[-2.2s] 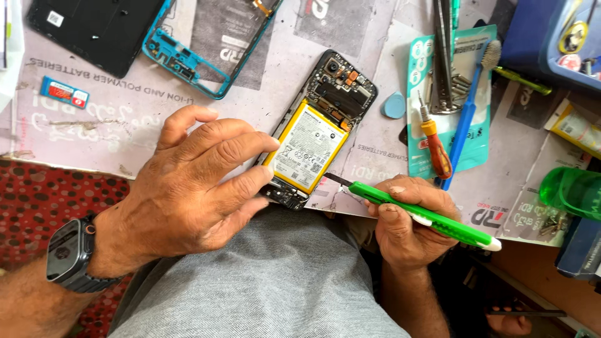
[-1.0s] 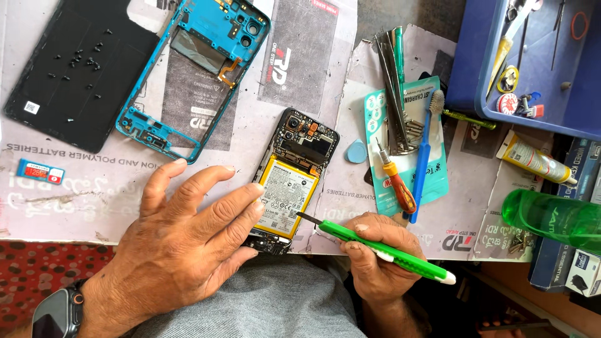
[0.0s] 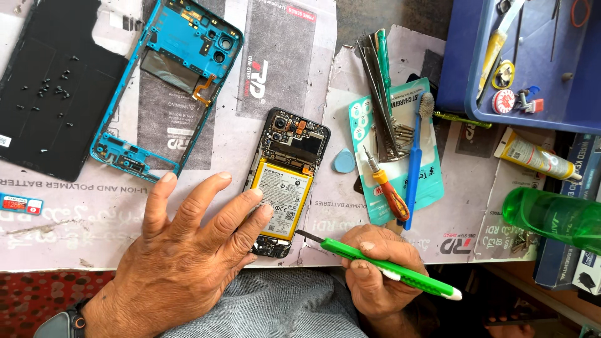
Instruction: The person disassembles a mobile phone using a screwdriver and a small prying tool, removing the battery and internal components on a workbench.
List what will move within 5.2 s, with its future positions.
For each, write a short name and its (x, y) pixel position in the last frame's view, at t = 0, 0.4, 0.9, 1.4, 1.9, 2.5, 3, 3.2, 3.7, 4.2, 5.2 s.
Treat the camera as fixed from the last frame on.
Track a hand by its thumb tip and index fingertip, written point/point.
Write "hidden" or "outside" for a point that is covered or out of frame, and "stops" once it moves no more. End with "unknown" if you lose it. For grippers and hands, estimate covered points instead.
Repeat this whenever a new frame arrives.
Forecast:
green utility knife: (385, 268) (392, 267) (394, 266) (394, 265) (399, 275) (398, 275) (396, 276) (397, 275) (385, 302) (351, 218) (355, 215)
left hand: (252, 254)/(265, 212) (257, 253)/(266, 214) (259, 257)/(264, 215) (262, 259)/(261, 222) (245, 261)/(248, 253) (245, 258)/(251, 249) (250, 245)/(249, 235) (254, 242)/(252, 230) (247, 260)/(255, 238) (248, 256)/(253, 239) (252, 250)/(255, 232)
right hand: (359, 257)/(369, 243) (371, 262)/(378, 245) (370, 261)/(381, 245) (372, 262)/(378, 247) (374, 267)/(385, 253) (373, 266)/(384, 253) (370, 266)/(382, 253) (370, 264)/(383, 252) (356, 277)/(377, 281) (373, 221)/(364, 211) (382, 210)/(401, 202)

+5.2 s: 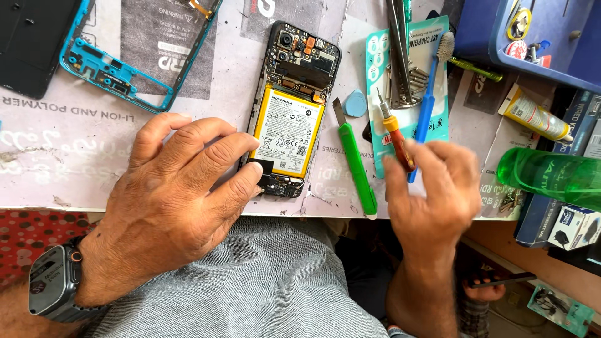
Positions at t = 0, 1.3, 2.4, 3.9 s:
green utility knife: (356, 161) (361, 237) (347, 162) (347, 162)
orange and yellow screwdriver: (396, 138) (396, 138) (396, 138) (314, 201)
opened phone with yellow-edged battery: (294, 111) (294, 111) (294, 111) (281, 116)
left hand: (247, 192)/(251, 171) (252, 206)/(256, 176) (246, 211)/(255, 176) (240, 201)/(247, 170)
right hand: (385, 156)/(407, 146) (358, 245)/(377, 234) (370, 192)/(395, 174) (330, 213)/(381, 192)

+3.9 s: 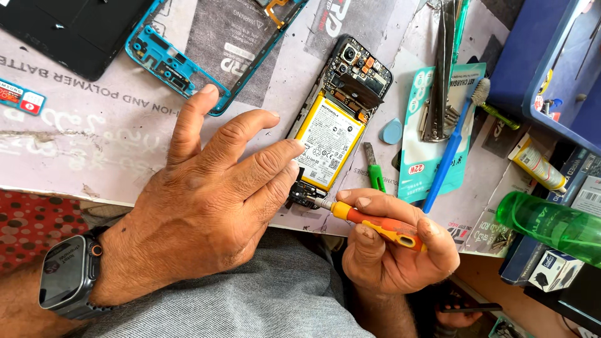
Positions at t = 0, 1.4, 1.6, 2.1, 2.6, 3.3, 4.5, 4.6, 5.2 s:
orange and yellow screwdriver: (368, 222) (367, 221) (364, 221) (366, 225) (363, 216) (357, 235) (366, 223) (366, 223) (364, 217)
left hand: (273, 204)/(287, 173) (277, 200)/(287, 176) (278, 199)/(286, 177) (282, 197)/(288, 178) (280, 196)/(287, 176) (284, 197)/(286, 180) stops
right hand: (367, 232)/(428, 221) (364, 229)/(422, 216) (359, 229)/(420, 218) (364, 234)/(429, 222) (363, 225)/(425, 215) (350, 234)/(403, 248) (362, 229)/(424, 230) (361, 229)/(424, 229) (355, 223)/(419, 217)

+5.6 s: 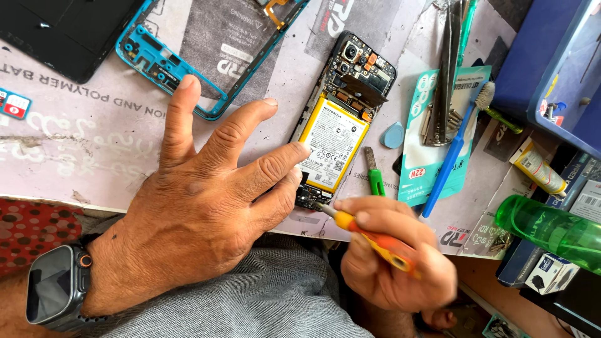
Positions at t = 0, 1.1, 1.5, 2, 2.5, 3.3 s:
green utility knife: (377, 182) (377, 182) (377, 182) (412, 216) (310, 210) (387, 187)
orange and yellow screwdriver: (368, 237) (444, 199) (451, 209) stops
opened phone with yellow-edged battery: (339, 123) (349, 138) (349, 138) (349, 138) (349, 138) (356, 156)
left hand: (284, 204)/(283, 187) (285, 214)/(299, 184) (281, 207)/(300, 184) (272, 211)/(301, 195) (272, 239)/(301, 191) (264, 266)/(301, 223)
right hand: (365, 241)/(436, 247) (424, 212)/(444, 220) (384, 230)/(415, 220) (415, 238)/(440, 230) (322, 224)/(381, 187) (347, 199)/(370, 166)

